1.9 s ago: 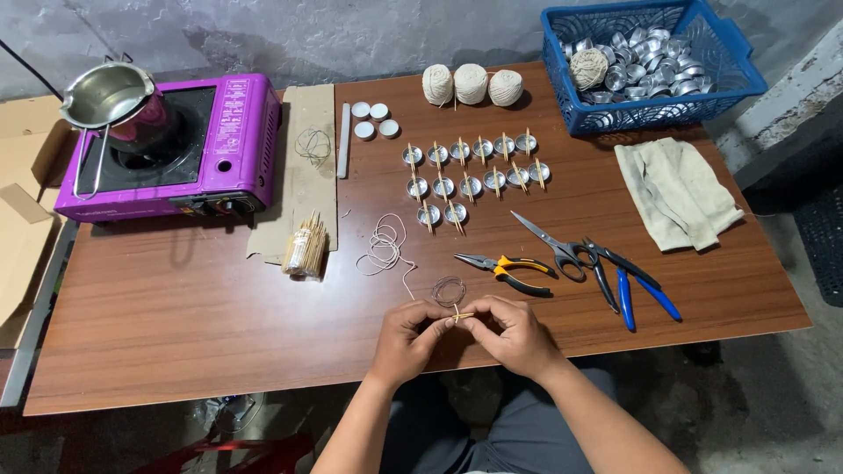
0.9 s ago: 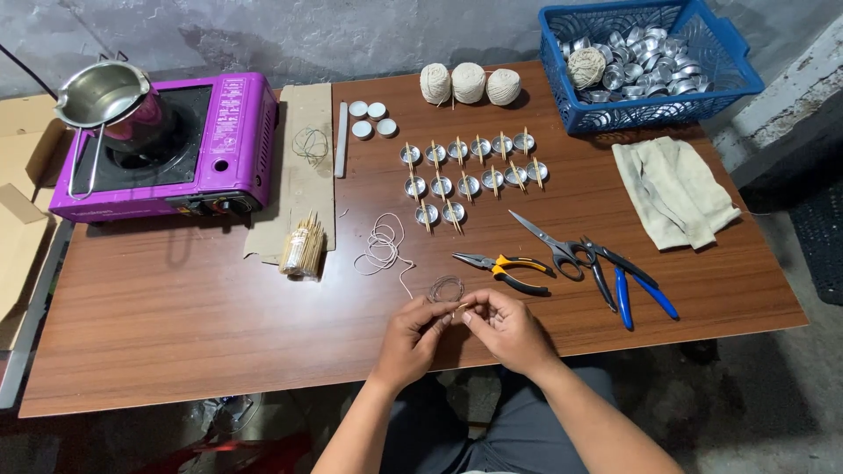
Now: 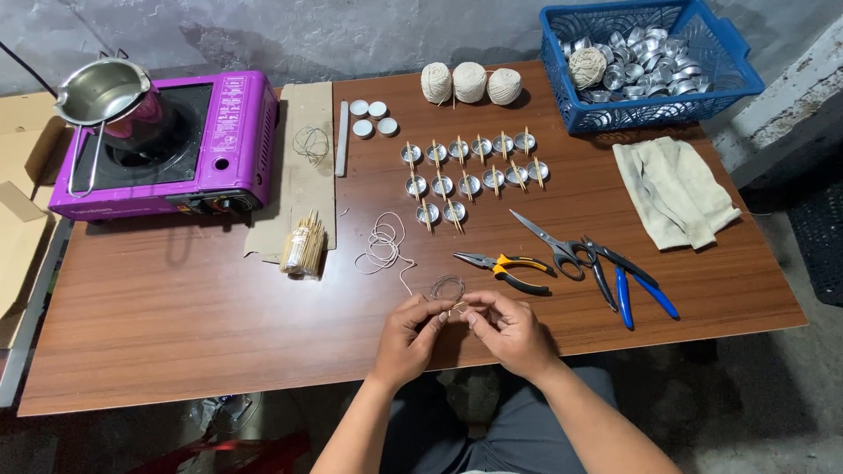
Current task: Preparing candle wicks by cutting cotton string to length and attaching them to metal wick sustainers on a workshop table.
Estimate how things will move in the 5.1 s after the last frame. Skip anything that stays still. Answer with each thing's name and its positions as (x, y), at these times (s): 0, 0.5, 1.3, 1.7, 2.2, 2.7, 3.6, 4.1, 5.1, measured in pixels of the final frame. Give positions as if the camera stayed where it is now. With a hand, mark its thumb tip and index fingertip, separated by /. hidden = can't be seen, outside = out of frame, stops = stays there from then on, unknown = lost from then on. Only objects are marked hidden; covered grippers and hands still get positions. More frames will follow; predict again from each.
right hand: (468, 315)/(463, 298) (459, 307)/(457, 304) (477, 316)/(464, 295) (461, 314)/(451, 306) (460, 310)/(460, 309) (457, 311)/(455, 317) (456, 314)/(453, 318) (449, 309)/(452, 307) (452, 308)/(456, 312)

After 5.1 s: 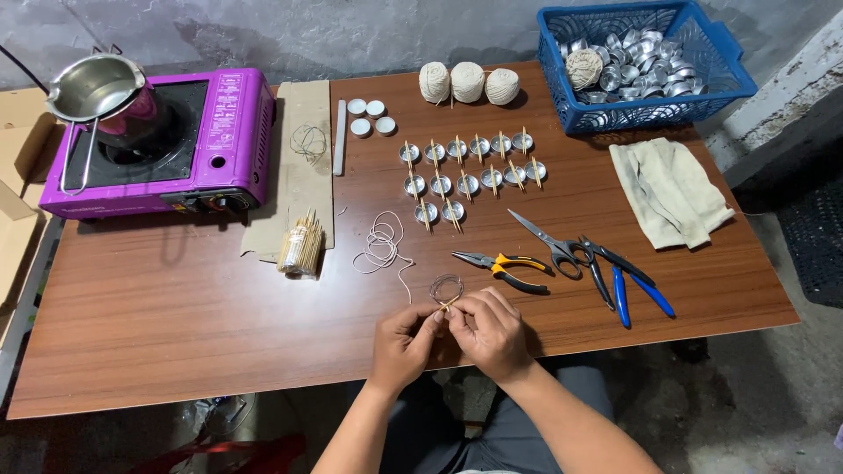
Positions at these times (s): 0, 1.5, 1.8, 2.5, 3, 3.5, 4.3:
right hand: (452, 305)/(457, 310) (450, 323)/(448, 324) (450, 319)/(447, 321) (446, 320)/(442, 306) (451, 321)/(443, 311) (448, 317)/(445, 307) (456, 312)/(455, 309)

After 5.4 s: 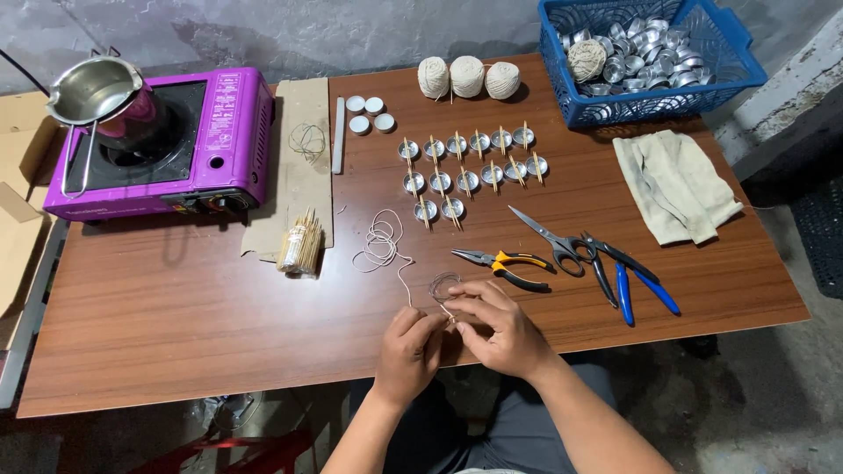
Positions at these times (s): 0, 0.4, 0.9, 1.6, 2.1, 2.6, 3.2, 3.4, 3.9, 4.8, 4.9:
yellow-handled needle-nose pliers: (498, 263) (498, 263) (498, 263) (498, 263) (498, 263) (498, 263) (502, 265) (505, 265) (483, 335) (470, 348) (470, 349)
wooden stick holder with cotton wick: (452, 320) (450, 317) (448, 316) (448, 314) (450, 311) (442, 308) (432, 306) (430, 305) (418, 309) (426, 320) (427, 320)
left hand: (439, 326)/(446, 319) (437, 324)/(447, 318) (437, 324)/(443, 318) (438, 323)/(442, 315) (439, 327)/(447, 308) (431, 322)/(439, 307) (424, 315)/(432, 302) (422, 314)/(430, 304) (413, 314)/(421, 309) (419, 323)/(429, 318) (420, 324)/(428, 321)
right hand: (459, 323)/(447, 304) (455, 319)/(446, 306) (457, 316)/(451, 300) (459, 316)/(451, 298) (459, 320)/(450, 303) (461, 315)/(460, 300) (513, 284)/(513, 258) (515, 282)/(524, 272) (509, 337)/(485, 344) (496, 345)/(482, 359) (494, 344)/(482, 359)

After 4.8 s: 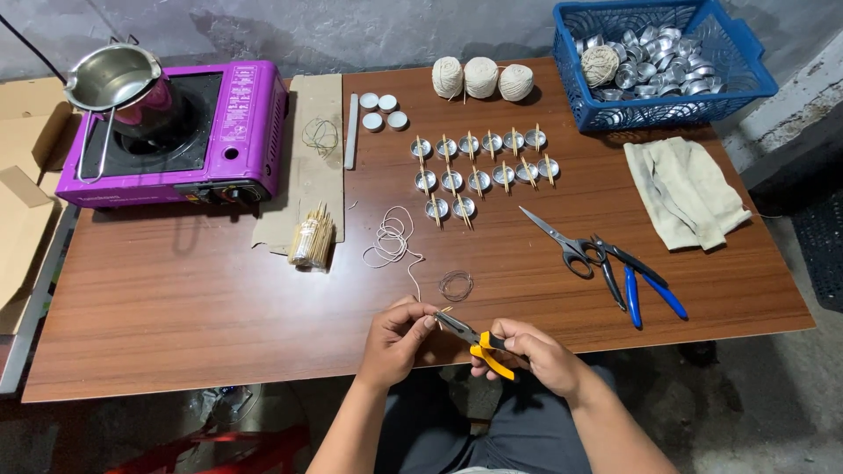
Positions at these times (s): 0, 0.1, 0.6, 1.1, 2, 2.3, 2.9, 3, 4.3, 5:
yellow-handled needle-nose pliers: (481, 344) (481, 344) (479, 345) (482, 347) (492, 366) (496, 370) (496, 376) (493, 377) (487, 361) (490, 354)
wooden stick holder with cotton wick: (437, 315) (438, 315) (438, 316) (443, 317) (458, 339) (463, 344) (466, 349) (463, 347) (459, 336) (454, 336)
left hand: (431, 317)/(440, 313) (431, 318)/(439, 316) (433, 319)/(442, 316) (438, 321)/(445, 316) (466, 355)/(465, 356) (471, 357)/(472, 351) (467, 342)/(476, 345) (458, 341)/(467, 337) (466, 339)/(472, 336) (400, 343)/(439, 319)
right hand: (506, 341)/(492, 355) (504, 340)/(492, 355) (501, 340)/(481, 356) (484, 340)/(464, 354) (502, 359)/(477, 382) (507, 363)/(482, 387) (505, 368)/(483, 391) (503, 370)/(479, 391) (497, 356)/(471, 375) (498, 347)/(474, 367)

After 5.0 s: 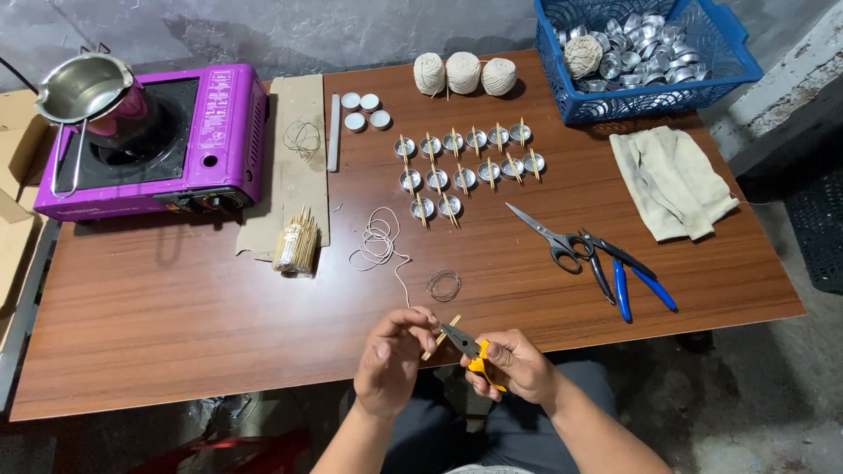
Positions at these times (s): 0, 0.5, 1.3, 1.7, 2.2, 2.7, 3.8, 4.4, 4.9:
yellow-handled needle-nose pliers: (478, 354) (472, 367) (475, 345) (477, 355) (481, 350) (519, 289) (515, 277) stops
wooden stick holder with cotton wick: (441, 337) (432, 340) (447, 320) (446, 324) (445, 321) (437, 318) (443, 299) stops
left hand: (384, 348)/(425, 321) (370, 329)/(437, 299) (453, 334)/(458, 327) (455, 336)/(451, 329) (448, 329)/(446, 323) (442, 327)/(440, 320) (439, 311)/(433, 294) (442, 310)/(432, 308) (442, 308)/(431, 301)
right hand: (487, 347)/(465, 367) (480, 361)/(460, 382) (488, 335)/(463, 358) (487, 340)/(465, 368) (510, 345)/(458, 350) (518, 301)/(510, 271) (449, 300)/(449, 291) (452, 304)/(449, 304) (457, 307)/(452, 303)

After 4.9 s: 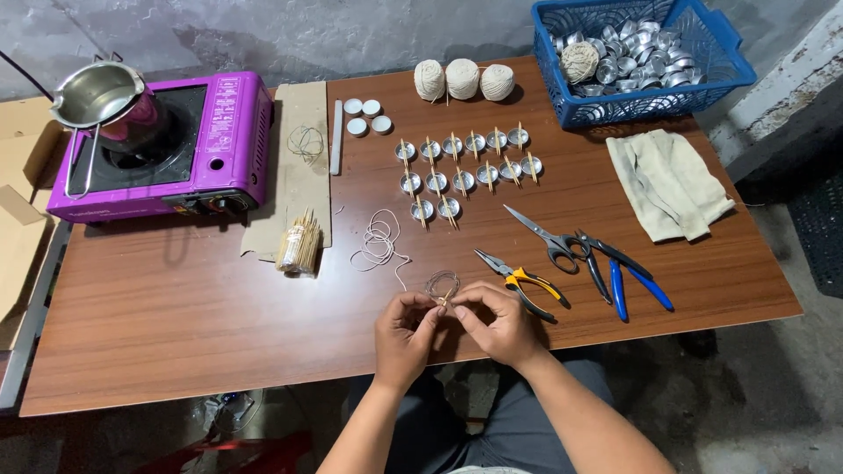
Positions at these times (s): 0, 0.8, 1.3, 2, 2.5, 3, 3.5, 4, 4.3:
wooden stick holder with cotton wick: (443, 303) (445, 314) (446, 328) (446, 322) (451, 324) (452, 322) (444, 329) (442, 328) (444, 313)
left hand: (442, 308)/(430, 301) (445, 321)/(427, 314) (441, 336)/(425, 317) (442, 328)/(419, 313) (444, 330)/(422, 316) (445, 327)/(420, 315) (443, 329)/(417, 315) (444, 329)/(420, 314) (437, 314)/(428, 307)
right hand: (455, 306)/(451, 302) (449, 308)/(449, 309) (450, 317)/(445, 323) (449, 335)/(445, 315) (452, 330)/(450, 323) (453, 324)/(448, 319) (448, 326)/(440, 323) (451, 323)/(440, 320) (451, 309)/(447, 308)

